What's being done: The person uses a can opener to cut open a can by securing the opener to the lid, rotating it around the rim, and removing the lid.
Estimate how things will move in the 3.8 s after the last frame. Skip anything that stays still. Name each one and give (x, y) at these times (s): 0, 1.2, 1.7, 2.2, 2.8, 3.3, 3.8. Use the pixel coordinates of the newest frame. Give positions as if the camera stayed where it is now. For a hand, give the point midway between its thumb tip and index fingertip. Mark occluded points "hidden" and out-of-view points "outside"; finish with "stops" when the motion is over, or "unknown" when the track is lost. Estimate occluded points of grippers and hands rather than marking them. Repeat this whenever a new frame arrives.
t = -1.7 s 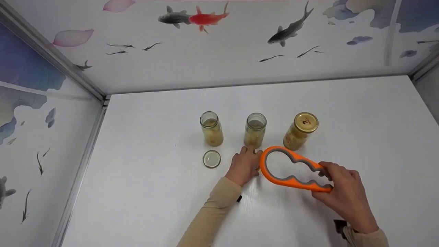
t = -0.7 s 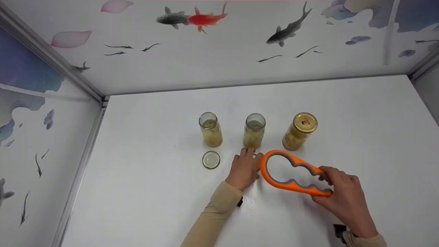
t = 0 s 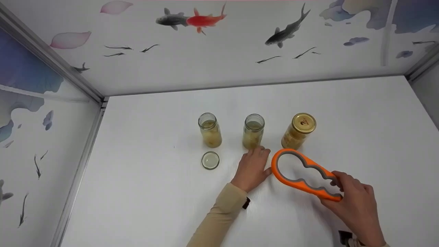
orange and gray jar opener: (305, 175) (325, 176) (329, 177) (336, 177) (340, 172) (329, 161) (307, 156)
glass jar of yellow fruit pieces: (297, 133) (297, 133) (299, 130) (298, 133) (296, 144) (295, 150) (295, 161)
gold metal jar lid: (304, 123) (304, 123) (304, 123) (302, 127) (299, 140) (300, 147) (300, 156)
left hand: (274, 160) (296, 134) (300, 129) (303, 138) (302, 148) (301, 156) (300, 165)
right hand: (328, 186) (346, 192) (350, 194) (355, 193) (358, 188) (351, 175) (331, 166)

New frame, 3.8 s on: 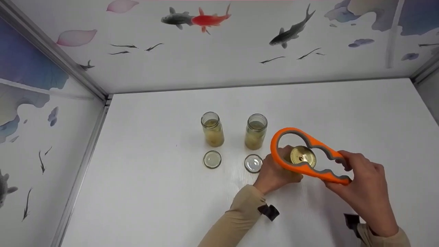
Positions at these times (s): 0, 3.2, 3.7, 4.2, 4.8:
orange and gray jar opener: (309, 156) (290, 177) (302, 181) (316, 182) (328, 185)
gold metal jar lid: (303, 157) (297, 175) (308, 176) (323, 182) (333, 185)
right hand: (334, 167) (313, 171) (320, 168) (338, 177) (347, 184)

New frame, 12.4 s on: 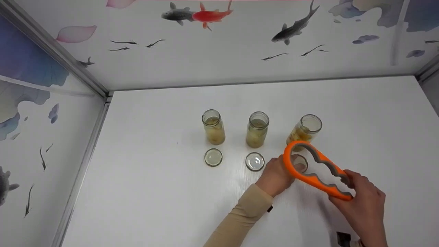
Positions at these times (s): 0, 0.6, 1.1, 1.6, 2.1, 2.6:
orange and gray jar opener: (316, 170) (305, 176) (291, 183) (272, 191) (261, 193) (255, 194)
right hand: (339, 184) (328, 188) (317, 191) (298, 195) (287, 196) (280, 195)

